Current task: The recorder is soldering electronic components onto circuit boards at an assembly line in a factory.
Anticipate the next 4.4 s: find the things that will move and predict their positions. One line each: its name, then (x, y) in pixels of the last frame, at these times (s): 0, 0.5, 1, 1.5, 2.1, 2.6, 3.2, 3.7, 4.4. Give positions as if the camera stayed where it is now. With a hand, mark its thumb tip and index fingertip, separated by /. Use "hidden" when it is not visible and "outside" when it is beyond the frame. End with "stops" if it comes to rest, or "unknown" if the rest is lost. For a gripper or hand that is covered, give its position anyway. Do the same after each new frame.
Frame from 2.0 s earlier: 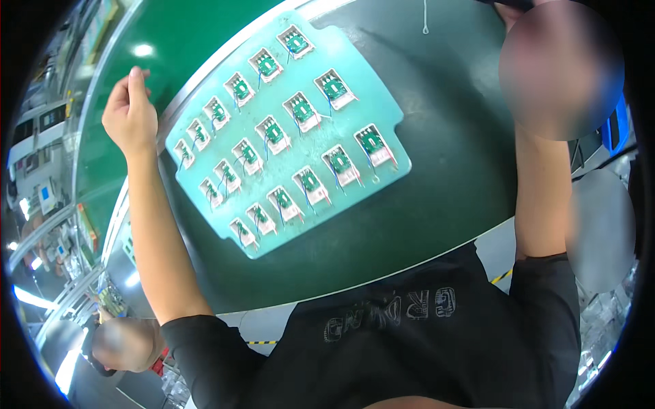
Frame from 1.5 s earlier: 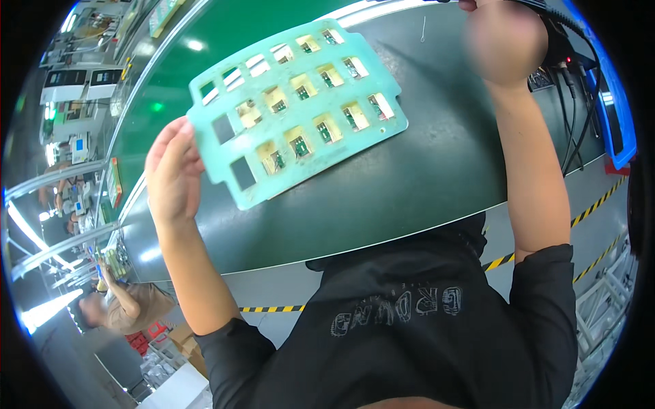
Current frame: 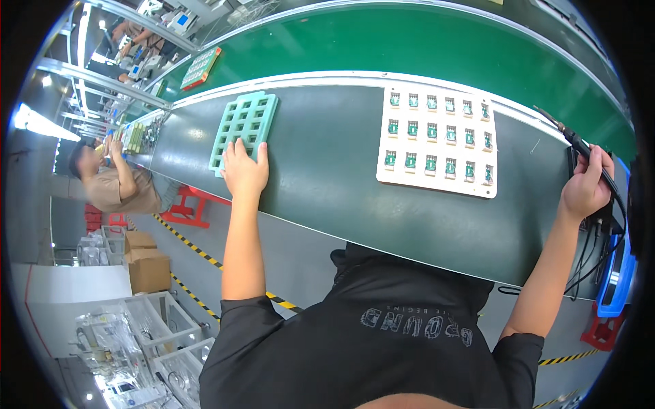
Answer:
black soldering iron: (576, 143) (587, 144) (579, 160) (564, 151) (535, 138) (529, 133) (532, 136) (539, 145) (548, 150)
cream circuit board tray with red base: (438, 138) (442, 134) (448, 54) (469, 56) stops
left hand: (261, 145)/(235, 140) (421, 196)/(420, 127) (433, 75)/(420, 38) (417, 121)/(417, 117) (421, 116)/(408, 117) (419, 117)/(404, 117) (422, 120)/(407, 120) (423, 127)/(407, 125) (430, 125)/(417, 125)
right hand: (596, 147)/(591, 142) (605, 157)/(604, 151) (598, 176)/(594, 173) (578, 159)/(576, 163) (544, 137)/(543, 142) (542, 137)/(540, 142) (545, 140)/(542, 145) (556, 150)/(552, 157) (569, 159)/(564, 157)

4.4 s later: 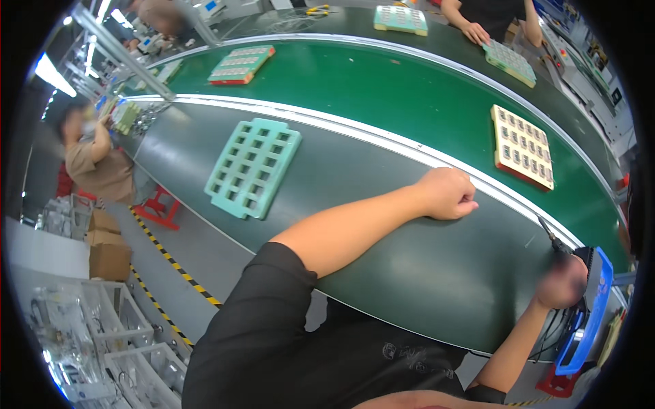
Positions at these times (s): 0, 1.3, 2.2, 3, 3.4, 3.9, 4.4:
black soldering iron: (561, 248) (564, 246) (574, 241) (572, 238) (571, 237) (542, 229) (540, 226)
short piece of solder wire: (520, 235) (520, 235) (520, 235) (516, 230) (484, 176) (485, 193) (485, 192)
left hand: (472, 206)/(459, 203) (452, 197)/(449, 195) (453, 200)/(452, 194) (515, 237)/(511, 229) (482, 180)/(478, 181) (480, 191)/(478, 187) (480, 192)/(477, 189)
right hand: (576, 260)/(572, 257) (578, 248)/(574, 246) (586, 249)/(579, 240) (591, 246)/(587, 242) (590, 246)/(584, 242) (569, 263)/(564, 264) (570, 260)/(565, 257)

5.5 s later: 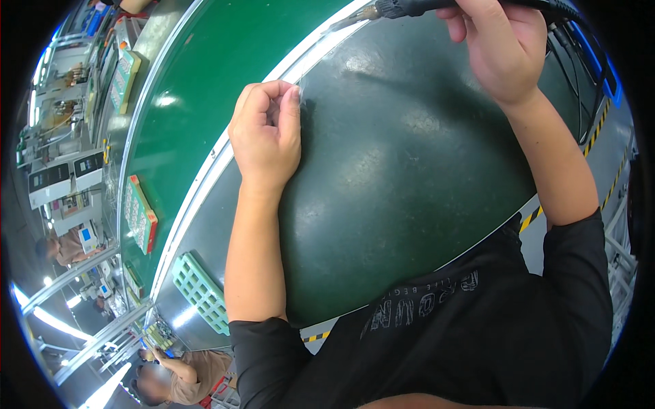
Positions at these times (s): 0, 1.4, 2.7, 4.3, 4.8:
black soldering iron: (399, 7) outside hidden (351, 128) (343, 139)
short piece of solder wire: (310, 70) (232, 210) hidden (175, 226) (187, 245)
left hand: (292, 90)/(288, 93) (298, 157)/(286, 141) (247, 161)/(234, 162) (234, 125)/(217, 130) (264, 134)/(244, 139)

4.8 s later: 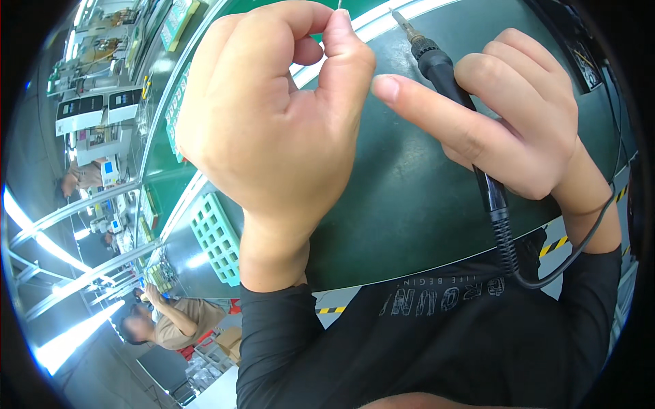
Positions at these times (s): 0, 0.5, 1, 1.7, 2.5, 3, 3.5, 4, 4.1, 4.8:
black soldering iron: (436, 65) (441, 61) outside outside hidden hidden hidden outside outside outside
short piece of solder wire: (340, 4) (338, 1) outside (314, 7) (369, 46) (389, 63) (519, 52) stops
left hand: (380, 23)/(361, 19) (343, 11)/(318, 13) (313, 18)/(297, 19) (303, 38)/(296, 40) (322, 51)/(313, 50) (381, 74)/(371, 73) (386, 68)/(388, 48) (319, 108)/(317, 103) (324, 110)/(321, 105) (195, 192)/(134, 164)
right hand: (454, 120)/(383, 88) (463, 111)/(394, 78) outside unknown

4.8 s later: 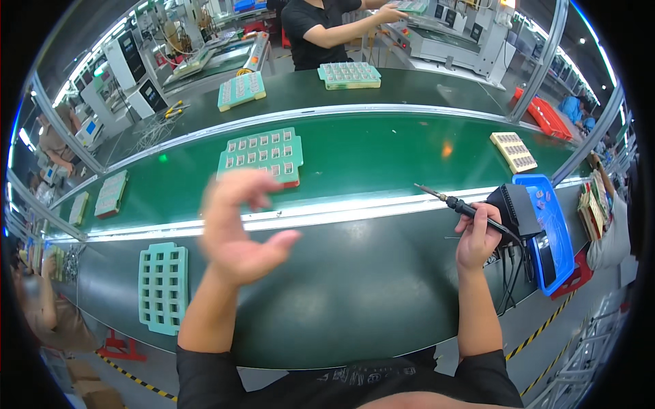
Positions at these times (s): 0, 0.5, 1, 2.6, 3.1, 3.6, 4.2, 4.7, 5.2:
black soldering iron: (462, 207) (460, 210) (474, 198) hidden hidden hidden (439, 199) stops
circuit board tray with mint-green cover: (411, 6) (411, 6) (411, 6) (371, 266) (328, 268) (319, 276) (304, 276) stops
left hand: (294, 235)/(265, 183) (109, 337)/(42, 234) (289, 203)/(280, 183) (347, 287)/(342, 237) (273, 324)/(278, 253) (253, 261)/(235, 228) (230, 262)/(221, 267) stops
right hand: (484, 209)/(476, 206) (485, 209)/(476, 205) (498, 203)/(488, 198) (516, 186)/(505, 180) unknown

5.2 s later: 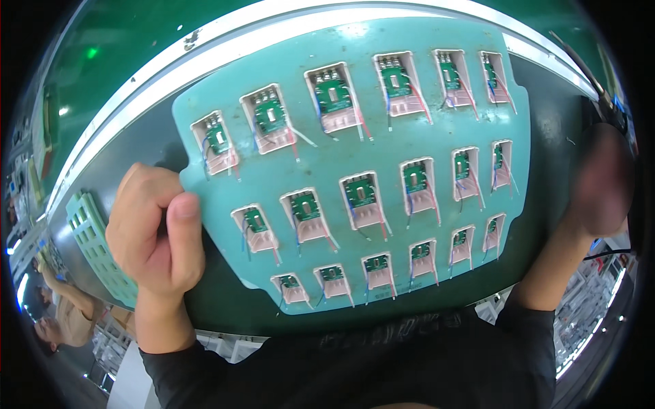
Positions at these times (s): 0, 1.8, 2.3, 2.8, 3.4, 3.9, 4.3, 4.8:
black soldering iron: (612, 118) hidden hidden (616, 138) (605, 165) (596, 170) (582, 150) (576, 144)
circuit board tray with mint-green cover: (374, 164) (361, 177) (357, 184) (362, 172) (359, 166) (356, 162) (353, 159) (349, 157)
left hand: (194, 188)/(184, 199) (196, 176)/(192, 189) (186, 176)/(188, 186) (175, 179)/(185, 183) (182, 189)/(186, 196) (182, 186)/(185, 191) (179, 183)/(183, 192) (178, 183)/(179, 192)

